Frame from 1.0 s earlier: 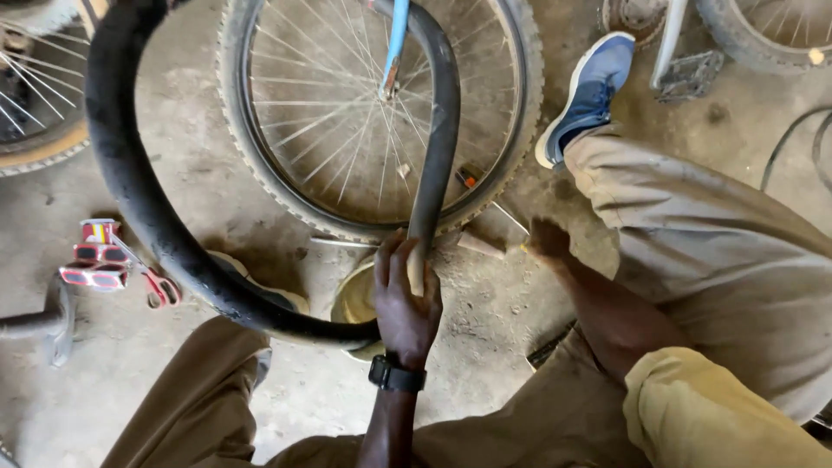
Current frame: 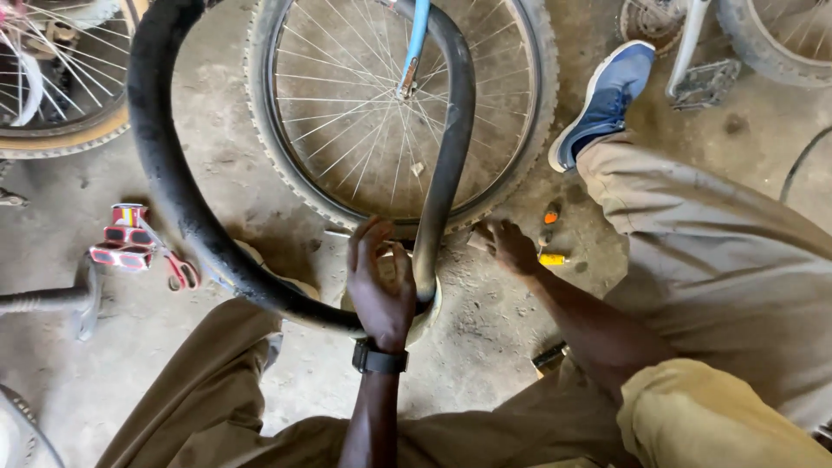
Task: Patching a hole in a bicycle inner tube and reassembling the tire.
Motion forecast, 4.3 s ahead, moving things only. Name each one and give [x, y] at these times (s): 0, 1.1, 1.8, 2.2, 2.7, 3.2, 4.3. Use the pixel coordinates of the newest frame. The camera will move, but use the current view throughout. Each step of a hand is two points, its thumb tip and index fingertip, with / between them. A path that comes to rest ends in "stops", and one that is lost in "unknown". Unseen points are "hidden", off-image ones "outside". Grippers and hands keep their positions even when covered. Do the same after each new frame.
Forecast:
black bicycle inner tube: [451, 162] [451, 162] [451, 162] [460, 173] [473, 177] [525, 187] [566, 230]
small flat tan stick: [478, 243] outside hidden hidden hidden hidden hidden
left hand: [396, 248]/[390, 229] outside [284, 319]/[257, 270] [132, 38]/[77, 35] [195, 117]/[176, 80] [260, 99]/[259, 64] [274, 100]/[265, 54]
right hand: [492, 248]/[494, 233] [585, 187]/[584, 173] [500, 81]/[499, 65] [424, 43]/[436, 42] [462, 50]/[478, 32] [537, 77]/[556, 62] [574, 122]/[590, 111]

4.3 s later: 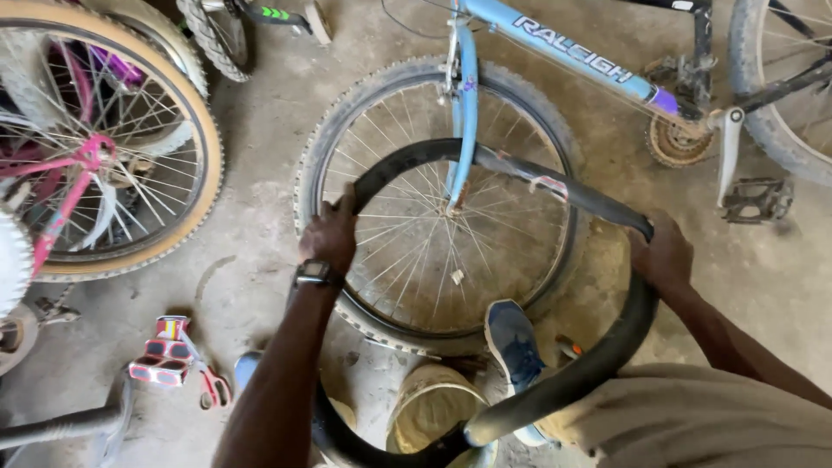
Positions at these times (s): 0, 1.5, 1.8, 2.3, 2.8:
black bicycle inner tube: [627, 331] [568, 351] [591, 343] [545, 319] [512, 302]
left hand: [354, 220]/[350, 184] outside/[365, 459] outside outside/[368, 461] outside
right hand: [632, 235]/[646, 224] [633, 428]/[619, 383] [667, 402]/[718, 413] [607, 412]/[615, 394] outside

